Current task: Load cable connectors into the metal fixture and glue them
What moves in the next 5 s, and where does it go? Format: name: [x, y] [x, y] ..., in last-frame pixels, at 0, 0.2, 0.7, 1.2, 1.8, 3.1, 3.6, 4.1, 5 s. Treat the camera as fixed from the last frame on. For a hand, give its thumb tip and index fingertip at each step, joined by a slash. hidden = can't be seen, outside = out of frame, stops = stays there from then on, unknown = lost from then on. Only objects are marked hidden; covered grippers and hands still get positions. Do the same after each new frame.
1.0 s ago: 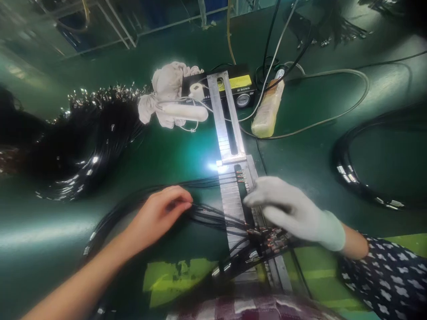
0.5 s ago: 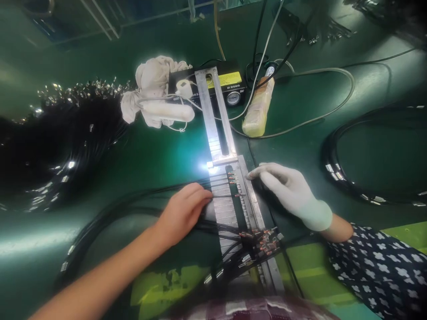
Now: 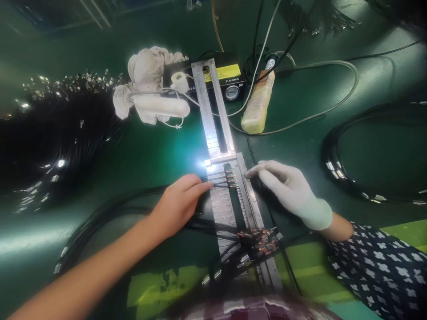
black cable with metal connector: hidden hidden [187, 215] [219, 195] [218, 189] stops
black cable with metal connector: hidden hidden hidden hidden [187, 236] [209, 197] [217, 193] [221, 192] [221, 193]
left hand: [198, 191]/[211, 187] [198, 194]/[211, 191] [185, 213]/[186, 213] [216, 198]/[219, 201] [179, 235]/[182, 235] [201, 202]/[204, 200] [198, 200]/[211, 194] [206, 197]/[215, 192] [197, 207]/[214, 197]
right hand: [258, 172]/[249, 178] [258, 172]/[249, 178] [260, 179]/[250, 183] [258, 175]/[250, 180] [258, 176]/[250, 181] [259, 175]/[251, 181] [259, 186]/[255, 196] [257, 184]/[256, 199] [256, 182]/[254, 196]

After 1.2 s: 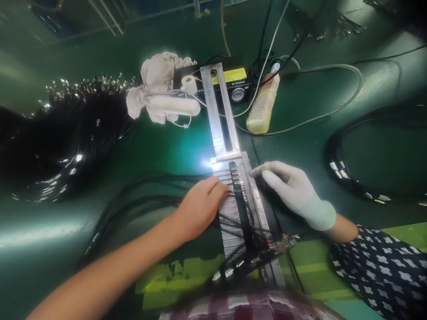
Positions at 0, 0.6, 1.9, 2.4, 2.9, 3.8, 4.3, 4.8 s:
black cable with metal connector: hidden [193, 227] [215, 193] [222, 189] [226, 188] [226, 189] stops
black cable with metal connector: hidden hidden [241, 201] [238, 197] [242, 202] [240, 201] [229, 198] [229, 194]
left hand: [221, 192]/[224, 196] [186, 226]/[188, 227] [207, 196]/[210, 195] [203, 195]/[216, 189] [212, 191]/[220, 188] [203, 202]/[219, 192] [221, 203]/[227, 203] [209, 199]/[220, 195]
right hand: [262, 171]/[254, 176] [262, 172]/[254, 177] [263, 171]/[255, 177] [263, 181]/[258, 191] [261, 179]/[260, 194] [260, 178]/[258, 191] [264, 174]/[262, 186] [262, 175]/[256, 185]

